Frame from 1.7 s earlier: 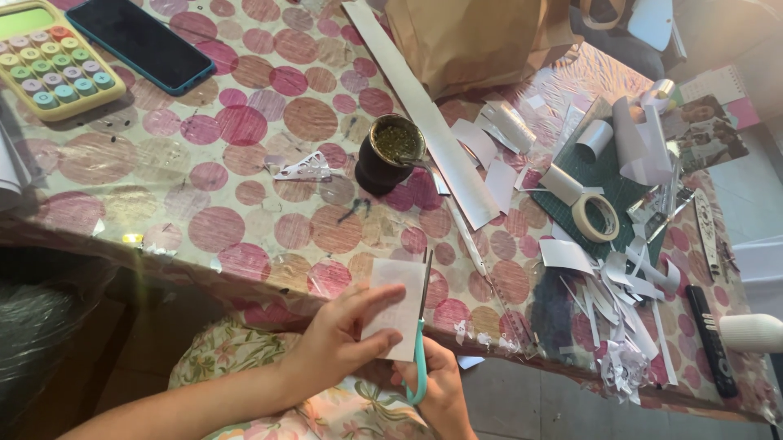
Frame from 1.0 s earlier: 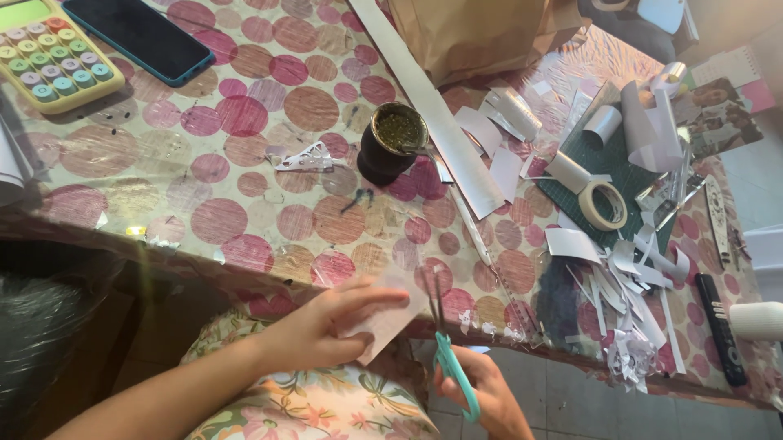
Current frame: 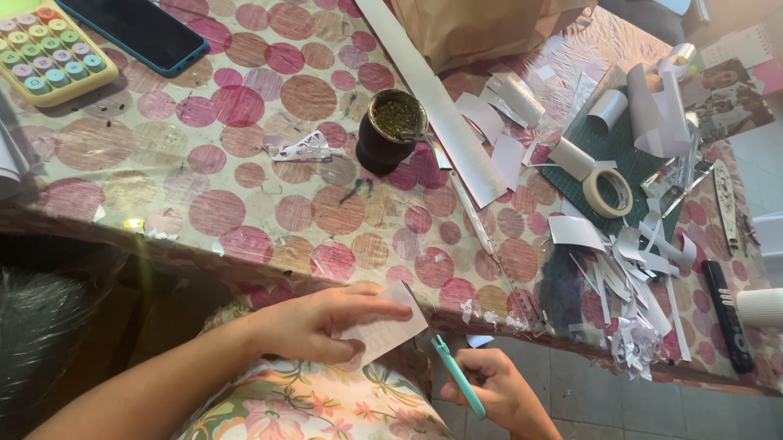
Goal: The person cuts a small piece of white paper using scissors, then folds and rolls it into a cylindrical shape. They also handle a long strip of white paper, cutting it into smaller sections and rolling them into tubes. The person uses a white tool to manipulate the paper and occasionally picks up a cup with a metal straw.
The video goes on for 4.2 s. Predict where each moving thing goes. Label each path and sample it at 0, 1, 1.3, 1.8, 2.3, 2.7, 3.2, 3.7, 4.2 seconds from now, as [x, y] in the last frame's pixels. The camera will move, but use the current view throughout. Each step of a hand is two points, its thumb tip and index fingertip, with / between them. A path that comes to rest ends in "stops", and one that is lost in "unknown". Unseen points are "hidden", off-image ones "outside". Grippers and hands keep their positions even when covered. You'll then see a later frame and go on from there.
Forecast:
teal-handled scissors: [440, 346] [464, 320] [481, 290] [490, 303] [419, 320] [409, 328] [411, 326] [417, 327] [425, 326]
small white paper rectangle: [384, 325] [386, 347] [401, 338] [407, 274] [368, 242] [376, 253] [377, 254] [386, 272] [396, 288]
left hand: [353, 347]/[410, 317] [357, 364]/[408, 362] [376, 346]/[387, 346] [383, 290]/[385, 256] [377, 273]/[381, 250] [382, 281]/[390, 257] [383, 285]/[391, 258] [390, 302]/[400, 275] [398, 322]/[411, 282]
right hand: [440, 388]/[465, 393] [454, 371]/[442, 339] [430, 323]/[449, 290] [426, 308]/[456, 288] [412, 362]/[396, 363] [404, 365]/[395, 376] [403, 364]/[398, 376] [401, 361]/[403, 372] [403, 352]/[401, 350]

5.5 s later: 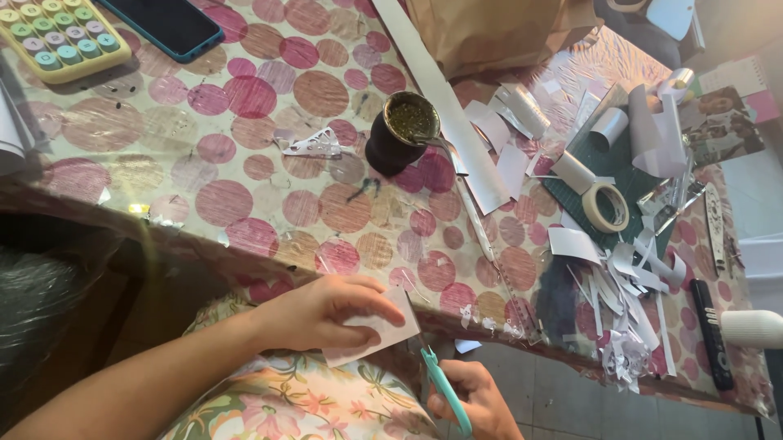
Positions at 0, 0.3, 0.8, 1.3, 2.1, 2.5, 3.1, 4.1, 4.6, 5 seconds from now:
teal-handled scissors: [428, 356] [426, 355] [424, 350] [459, 329] [484, 280] stops
small white paper rectangle: [372, 330] [373, 329] [373, 330] [373, 335] [403, 350] [410, 322] [561, 119] [523, 110] stops
white paper scrap with cut-out holes: [314, 144] [314, 144] [314, 144] [314, 144] [314, 144] [314, 144] [314, 144] [314, 144] [322, 148] [357, 222]
left hand: [378, 337]/[400, 326] [379, 337]/[402, 324] [380, 340]/[403, 328] [382, 347]/[390, 328] [388, 356]/[394, 333] [383, 325]/[385, 309] [353, 267]/[358, 259] [365, 237]/[373, 208] [304, 155]/[327, 132] [356, 246]/[369, 211]
right hand: [427, 399]/[444, 407] [427, 399]/[442, 409] [421, 390]/[439, 402] [455, 365]/[449, 363] [412, 328]/[422, 327] [454, 317]/[461, 321] [584, 138]/[585, 134] [483, 169]/[484, 155] [507, 289]/[496, 288] unknown

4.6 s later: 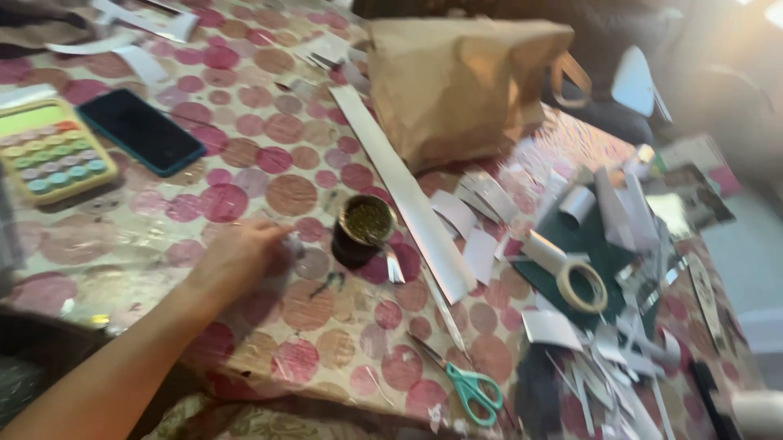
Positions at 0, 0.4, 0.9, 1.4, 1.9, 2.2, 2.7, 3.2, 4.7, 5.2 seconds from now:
white paper scrap with cut-out holes: [290, 246] [312, 322] outside outside outside hidden hidden hidden hidden hidden
curved white paper offcut: [551, 329] [551, 329] [551, 329] [551, 329] [551, 329] [551, 329] [633, 358] [646, 404] hidden hidden
left hand: [272, 253]/[294, 231] [312, 347]/[326, 311] outside/[346, 433] outside [300, 435]/[301, 438] [285, 426]/outside [236, 423]/[260, 411] [261, 425]/[275, 411] unknown

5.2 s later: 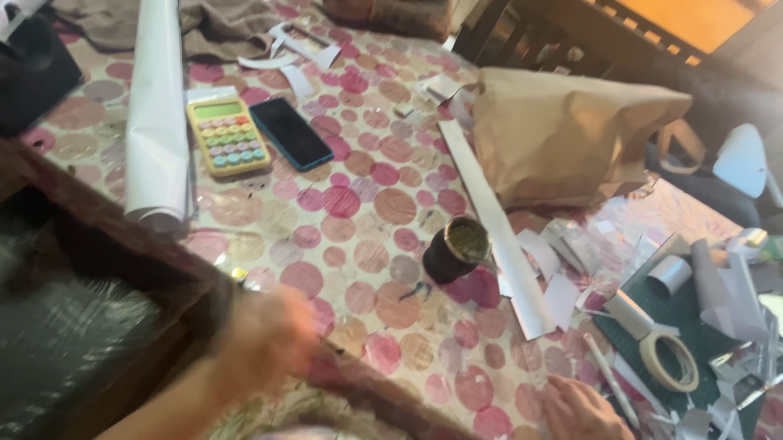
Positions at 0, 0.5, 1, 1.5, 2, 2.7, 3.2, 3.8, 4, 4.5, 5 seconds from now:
yellow calculator with pastel keys: [228, 137] [228, 137] [228, 137] [228, 137] [228, 137] [227, 134] [256, 163] [348, 173] [339, 178] stops
dark mate cup with metal straw: [456, 249] [456, 249] [456, 249] [456, 249] [456, 249] [456, 249] [456, 249] [456, 249] [456, 249] [460, 242] [469, 268]
black phone in blue case: [290, 133] [290, 133] [290, 133] [290, 133] [290, 133] [280, 119] stops
left hand: [294, 340]/[294, 355] [93, 326]/[65, 314] [203, 250]/[189, 227] [313, 198]/[307, 166] [310, 165]/[313, 124] [278, 156]/[244, 116] [290, 192]/[256, 141] [386, 218]/[383, 165] [443, 270]/[455, 190] [454, 272]/[466, 216] [462, 287]/[480, 235]
right hand: [552, 400]/[543, 392] [519, 275]/[526, 244] [500, 278]/[507, 251] [492, 294]/[492, 255] [482, 294]/[491, 255] [487, 294]/[487, 256] [485, 294]/[496, 261] [472, 304]/[472, 292] [466, 301]/[472, 291] [482, 306]/[478, 293] [467, 290]/[469, 298]

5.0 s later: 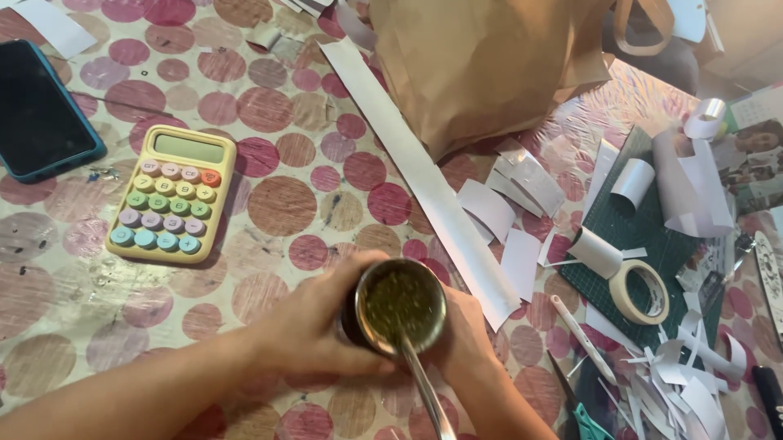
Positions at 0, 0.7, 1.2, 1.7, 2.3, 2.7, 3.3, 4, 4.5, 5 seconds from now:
dark mate cup with metal straw: [395, 309] [406, 360] [406, 360] [405, 353] [403, 344] [404, 345] [406, 349] [408, 356] stops
left hand: [384, 368]/[399, 262] [390, 421]/[408, 305] [389, 419]/[407, 308] [391, 411]/[405, 299] [396, 401]/[408, 294] [393, 400]/[407, 296] [391, 402]/[405, 297] [395, 416]/[405, 303] stops
right hand: [406, 306]/[410, 317] [410, 302]/[426, 306] [408, 298]/[420, 305] stops

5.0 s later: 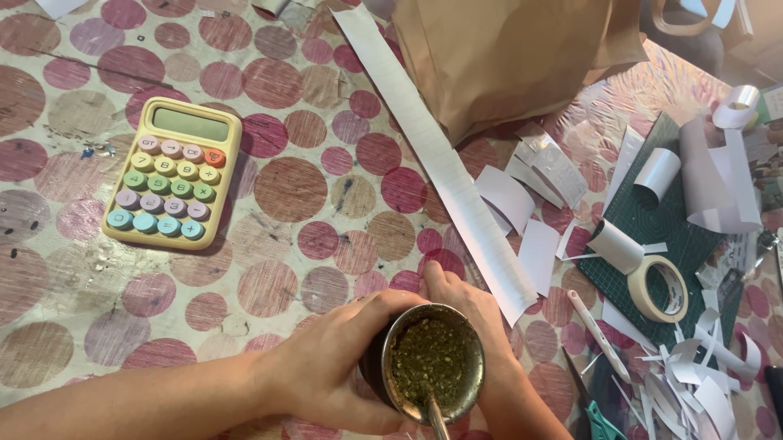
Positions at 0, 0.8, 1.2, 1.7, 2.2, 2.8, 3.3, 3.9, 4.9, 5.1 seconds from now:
dark mate cup with metal straw: [426, 361] [413, 318] [209, 72] [48, 46] [48, 54] stops
left hand: [411, 429]/[427, 307] [399, 390]/[416, 263] [269, 146]/[180, 40] [126, 68]/outside [178, 170]/[220, 154] [373, 260]/[393, 249] [384, 276]/[408, 268] [396, 301]/[421, 288] stops
right hand: [420, 293]/[431, 294] [425, 300]/[430, 306] [422, 281]/[432, 287] [421, 285]/[430, 296] [424, 284]/[434, 294] [423, 284]/[433, 294] [423, 298]/[441, 299] [423, 303]/[446, 328] stops

